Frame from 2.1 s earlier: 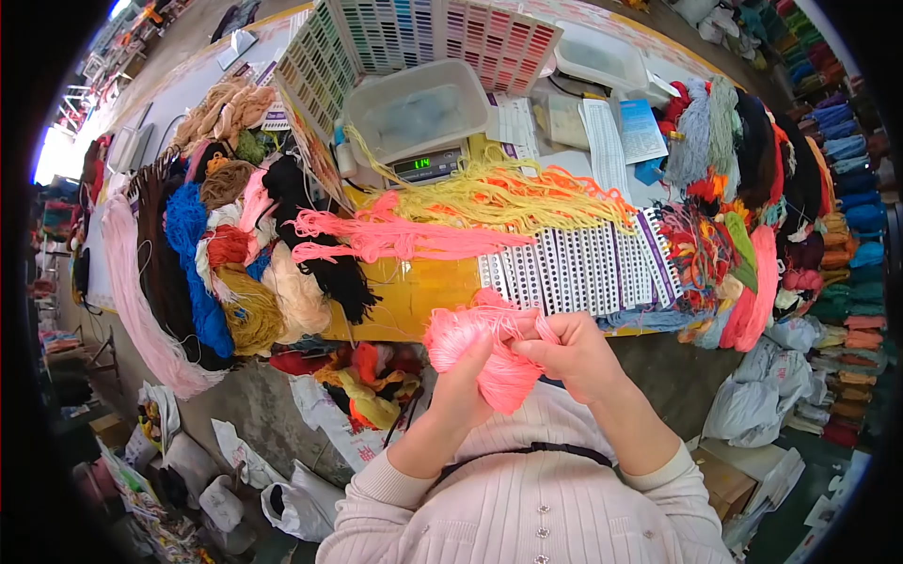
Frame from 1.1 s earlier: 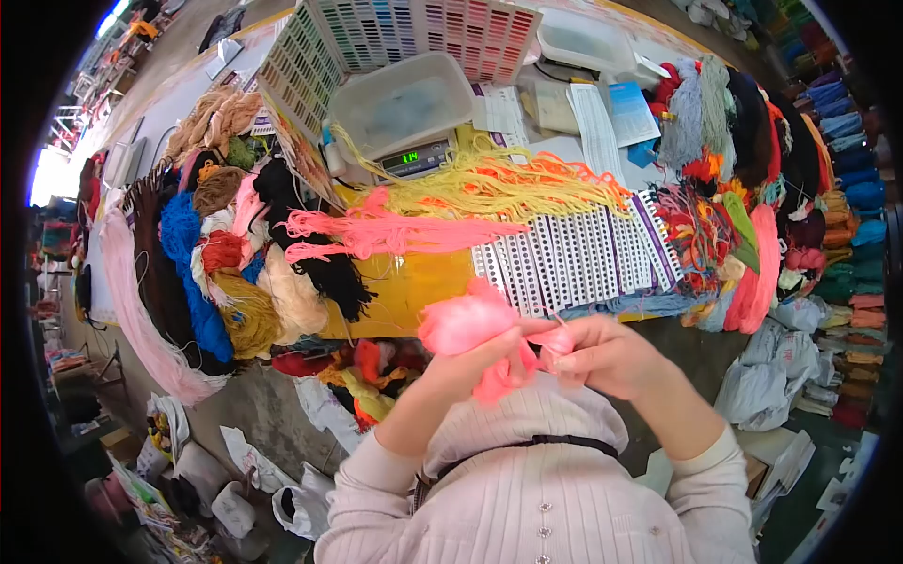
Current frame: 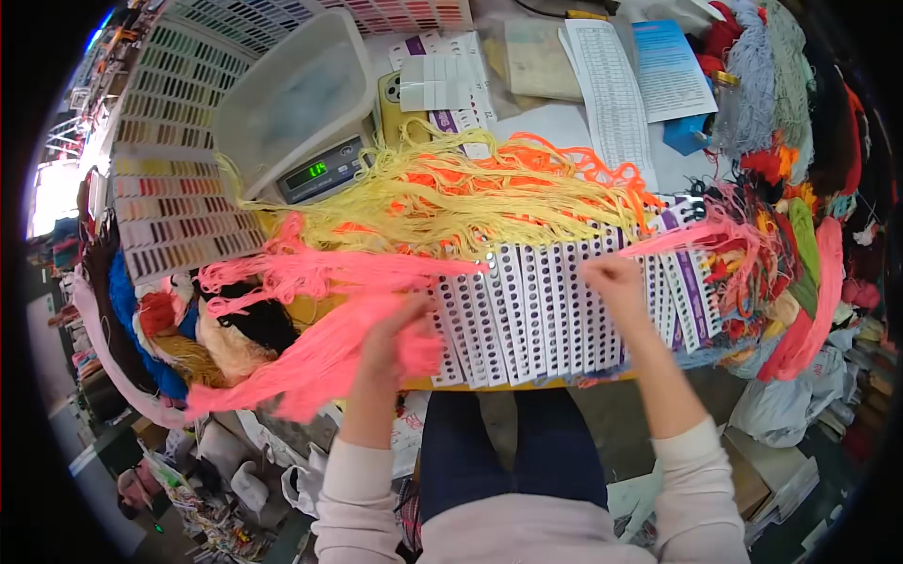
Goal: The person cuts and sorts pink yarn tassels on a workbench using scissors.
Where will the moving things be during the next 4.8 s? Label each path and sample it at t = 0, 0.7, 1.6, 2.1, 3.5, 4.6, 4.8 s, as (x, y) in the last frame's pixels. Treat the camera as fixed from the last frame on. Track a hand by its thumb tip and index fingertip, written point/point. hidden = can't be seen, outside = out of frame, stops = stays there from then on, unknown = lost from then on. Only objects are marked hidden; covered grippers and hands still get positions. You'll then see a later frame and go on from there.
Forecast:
large pink yarn bundle: (346, 350) (427, 285) (434, 280) (427, 304) (300, 548) (243, 562) (247, 555)
thin bunch of pink yarn strands: (694, 237) (628, 236) (611, 240) (580, 256) hidden hidden hidden
white and purple punched thread card: hidden (539, 319) (524, 308) (528, 314) hidden hidden hidden
left hand: (416, 302)/(426, 299) (512, 268)/(512, 270) (473, 271)/(492, 265) (421, 272)/(431, 274) outside/(374, 535) outside outside/(288, 560)
right hand: (585, 275)/(582, 269) (522, 291)/(522, 261) (521, 277)/(523, 254) (507, 281)/(511, 253) outside/(352, 563) outside outside

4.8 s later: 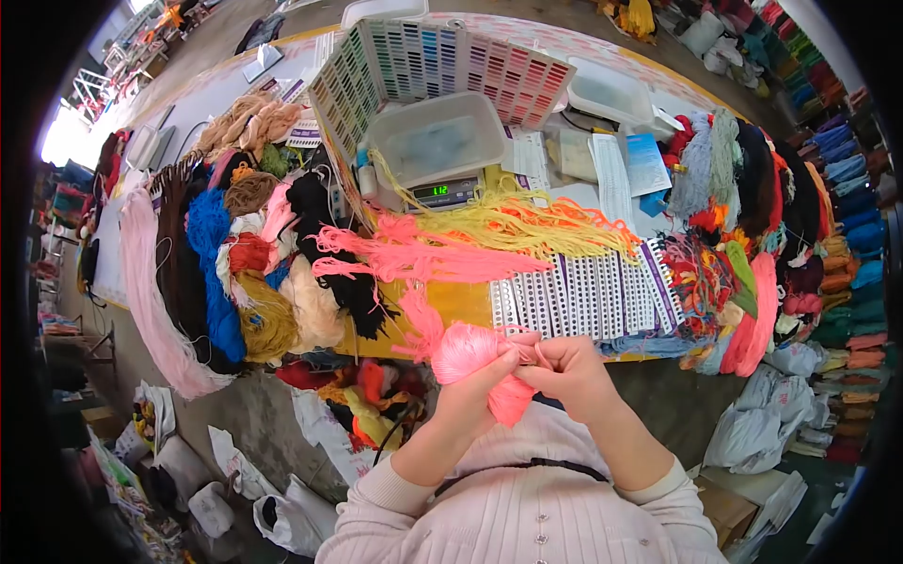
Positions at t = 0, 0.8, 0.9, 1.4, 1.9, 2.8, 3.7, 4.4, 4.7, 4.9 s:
large pink yarn bundle: (476, 362) (473, 364) (470, 363) (475, 363) (479, 360) (480, 361) (503, 356) (383, 389) (473, 295) (508, 269)
thin bunch of pink yarn strands: hidden hidden hidden hidden hidden hidden (573, 379) (684, 327) (679, 248) (646, 256)
left hand: (506, 353)/(531, 337) (506, 363)/(518, 336) (505, 357)/(524, 337) (502, 352)/(524, 342) (514, 366)/(522, 337) (486, 343)/(519, 333) (553, 370)/(558, 371) (279, 370)/(289, 364) (502, 275)/(507, 277) (562, 260)/(561, 263)
right hand: (526, 364)/(530, 378) (537, 367)/(528, 368) (540, 367)/(532, 368) (526, 373)/(520, 374) (541, 369)/(539, 369) (539, 373)/(537, 377) (579, 397)/(572, 401) (785, 280)/(785, 289) (635, 264)/(631, 265) (584, 264)/(586, 261)

